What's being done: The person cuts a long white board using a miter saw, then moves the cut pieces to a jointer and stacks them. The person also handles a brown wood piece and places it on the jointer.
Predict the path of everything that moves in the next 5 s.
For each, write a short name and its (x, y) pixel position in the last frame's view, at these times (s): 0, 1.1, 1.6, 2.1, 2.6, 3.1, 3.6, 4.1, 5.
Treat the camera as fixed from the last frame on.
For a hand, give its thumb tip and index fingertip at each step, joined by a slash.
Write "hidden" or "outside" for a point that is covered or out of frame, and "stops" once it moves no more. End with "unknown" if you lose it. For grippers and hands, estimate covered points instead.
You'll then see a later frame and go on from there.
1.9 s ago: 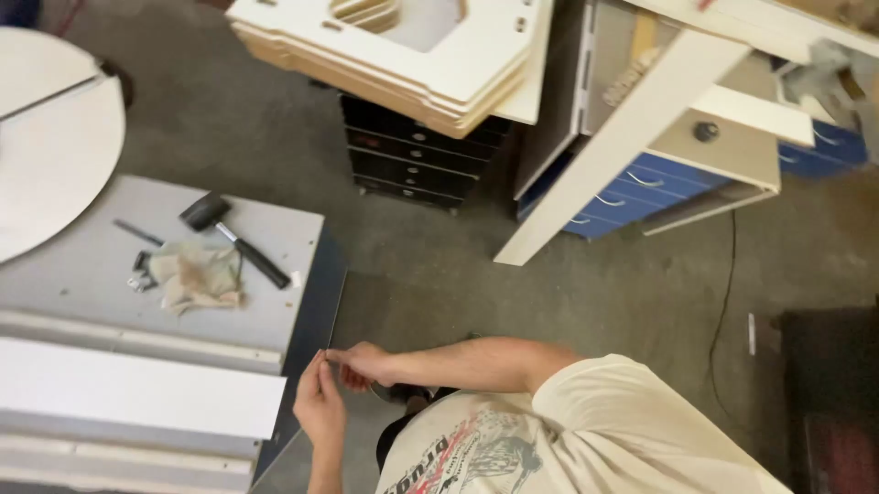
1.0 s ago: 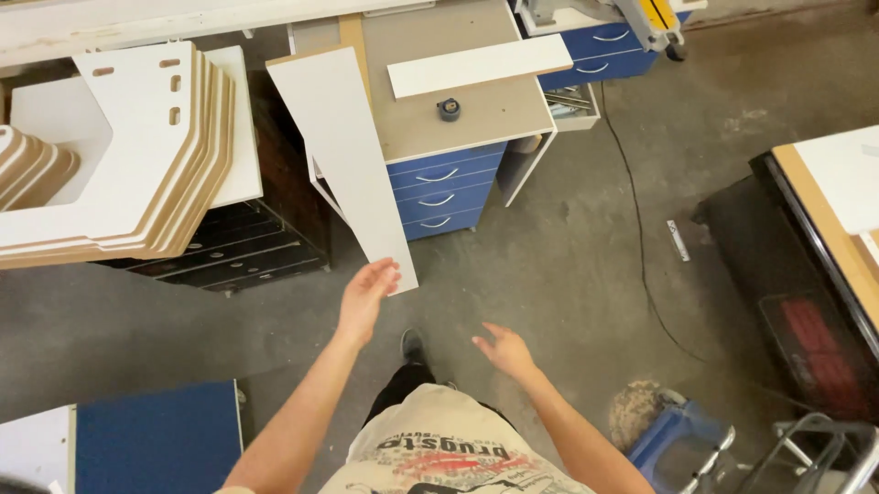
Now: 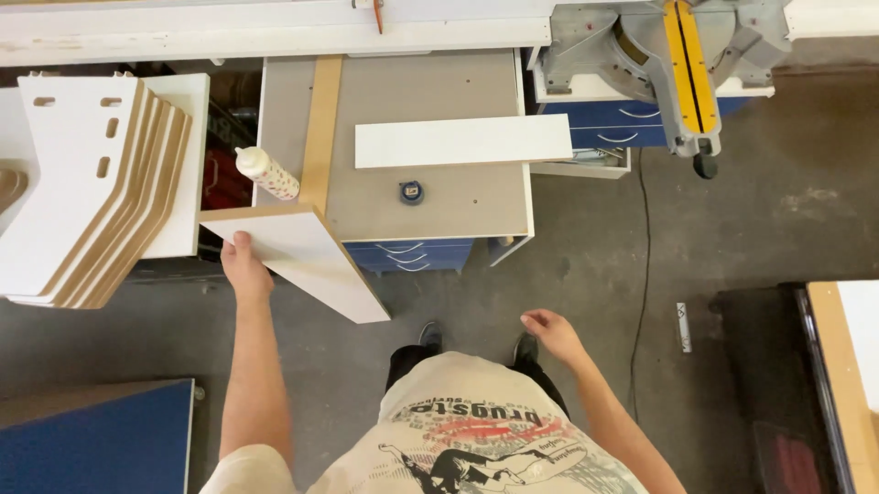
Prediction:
long white board: (305, 258) (459, 227) (476, 250) (423, 258) (436, 270) (479, 314) (509, 235) (723, 169) (641, 66)
left hand: (241, 223)/(238, 213) (441, 270)/(427, 243) (433, 322)/(422, 290) (466, 332)/(496, 302) (391, 301)/(445, 304) (464, 313)/(481, 322) (598, 209)/(606, 177) (546, 162)/(532, 164) (495, 56)/(485, 70)
right hand: (523, 316)/(526, 316) (560, 293)/(566, 279) (581, 281)/(583, 313) (525, 342)/(551, 305) (654, 366)/(661, 350) (770, 408)/(691, 366) (784, 279)/(768, 263) (875, 177)/(859, 171) (747, 40)/(737, 45)

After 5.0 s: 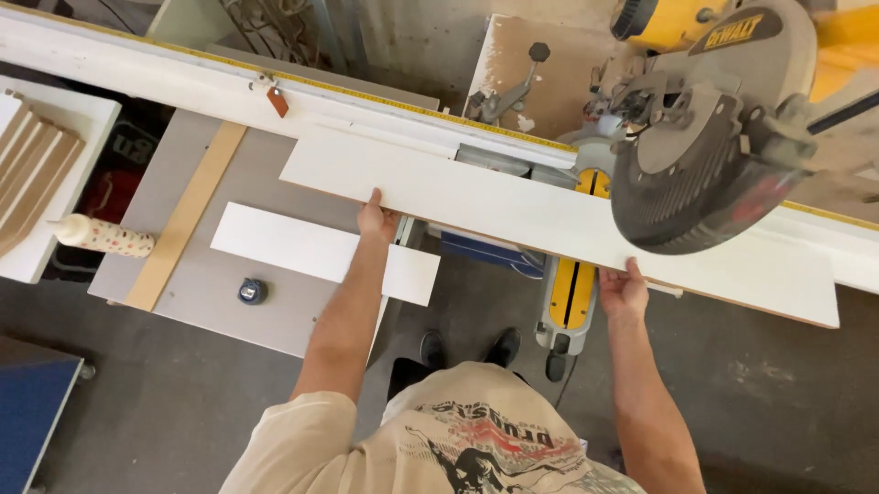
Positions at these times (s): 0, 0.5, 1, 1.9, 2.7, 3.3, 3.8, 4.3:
long white board: (556, 222) (536, 203) (533, 202) (507, 191) (504, 196) (501, 191) (499, 189) (479, 185)
left hand: (374, 187)/(372, 191) (366, 174)/(369, 184) (363, 171)/(365, 183) (347, 165)/(347, 182) (494, 231)/(508, 194) (512, 233)/(519, 190) stops
right hand: (632, 255)/(626, 253) (618, 254)/(612, 260) (620, 259)/(616, 261) (613, 241)/(605, 262) (564, 304)/(569, 309) (586, 344)/(589, 343) unknown

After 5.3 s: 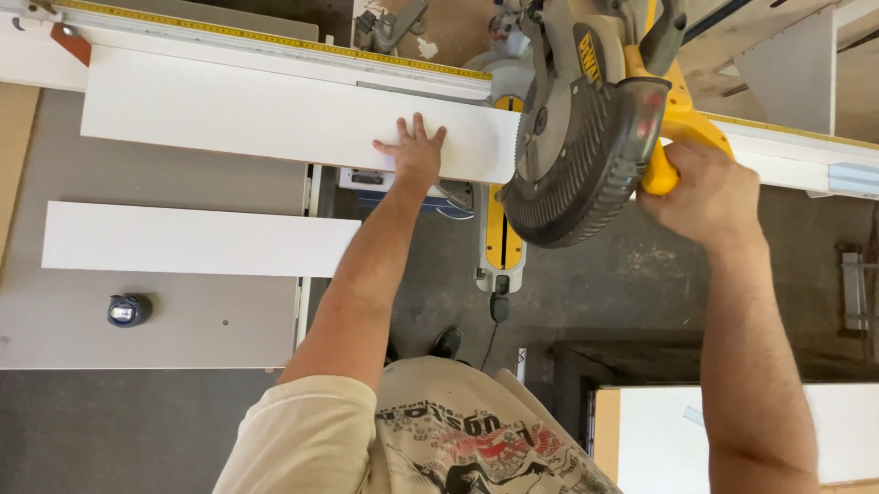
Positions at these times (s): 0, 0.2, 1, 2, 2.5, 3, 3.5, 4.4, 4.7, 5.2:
yellow and grey miter saw head: (593, 123) (601, 120) (601, 121) (601, 120) (587, 126) (583, 129) (581, 129) (579, 128) stops
left hand: (424, 181)/(442, 128) (426, 181)/(442, 127) (447, 186)/(443, 123) stops
right hand: (640, 187)/(669, 174) (668, 171)/(692, 154) (667, 171)/(689, 153) (661, 153)/(696, 154) (638, 179)/(667, 185) (625, 186)/(656, 188) (627, 184)/(653, 188) (625, 191)/(649, 196) stops

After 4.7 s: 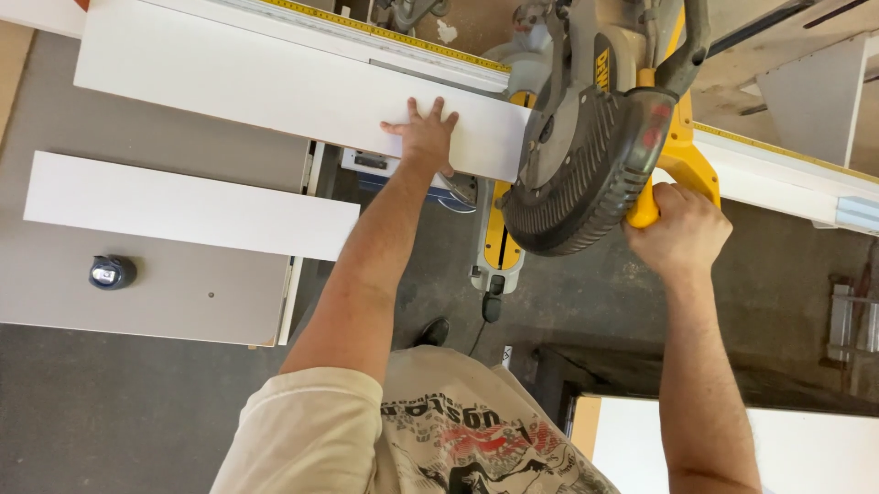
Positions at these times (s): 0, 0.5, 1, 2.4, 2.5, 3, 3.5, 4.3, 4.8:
right hand: (632, 203)/(656, 213) (630, 205)/(653, 217) (628, 208)/(650, 218) (614, 222)/(622, 217) (613, 222)/(620, 217) (598, 218)/(607, 199) (600, 215)/(607, 197) (600, 207)/(606, 197) (601, 207)/(608, 197)

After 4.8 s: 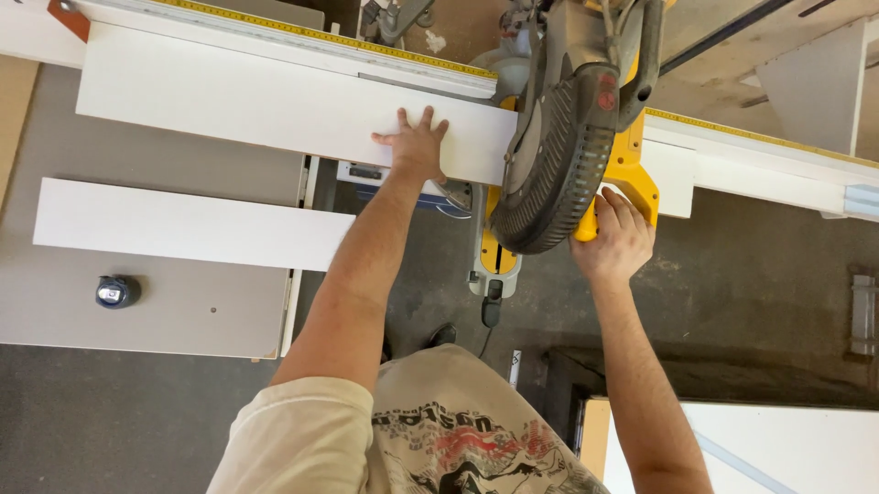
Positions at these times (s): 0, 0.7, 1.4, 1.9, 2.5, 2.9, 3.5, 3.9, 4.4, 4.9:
long white board: (382, 121) (377, 121) (302, 108) (317, 111) (318, 120) (321, 128) stops
short white board offcut: hidden hidden (649, 180) (649, 180) (601, 172) (636, 252) (330, 391) (235, 376) (198, 334) (240, 332)
yellow and grey miter saw head: (567, 134) (572, 133) (621, 101) (591, 105) stops
left hand: (441, 185)/(445, 126) (441, 185)/(445, 125) (443, 184)/(443, 119) (450, 186)/(450, 121) (440, 185)/(427, 147) (440, 305)/(413, 294) (280, 441)/(271, 412) (188, 413)/(189, 397) (146, 366)/(168, 371) (195, 316)/(202, 323)
right hand: (588, 206)/(594, 196) (586, 210)/(595, 196) (723, 52)/(828, 45) (869, 30)/outside (638, 197)/(623, 200) (680, 277)/(671, 272) (379, 410)/(378, 409) (345, 376)/(350, 366) (310, 354)/(327, 346) (408, 273)/(409, 276)

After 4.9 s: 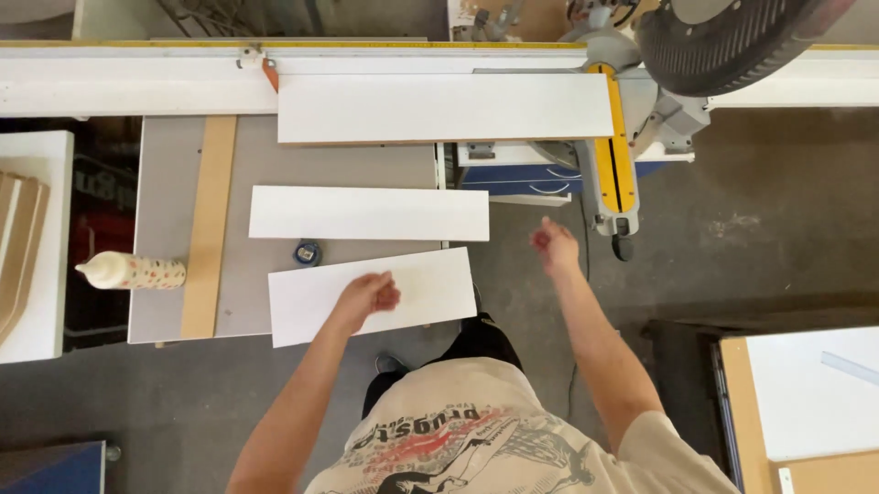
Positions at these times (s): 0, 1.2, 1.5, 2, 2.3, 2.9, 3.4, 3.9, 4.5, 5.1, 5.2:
long white board: (445, 107) (415, 259) outside outside outside outside outside outside outside outside outside
left hand: (391, 273)/(393, 283) (320, 371)/(324, 307) outside outside outside outside outside outside outside outside outside
right hand: (544, 219)/(543, 224) (550, 174)/(534, 161) (428, 255)/(405, 249) (273, 419)/(253, 457) outside outside outside outside outside outside outside

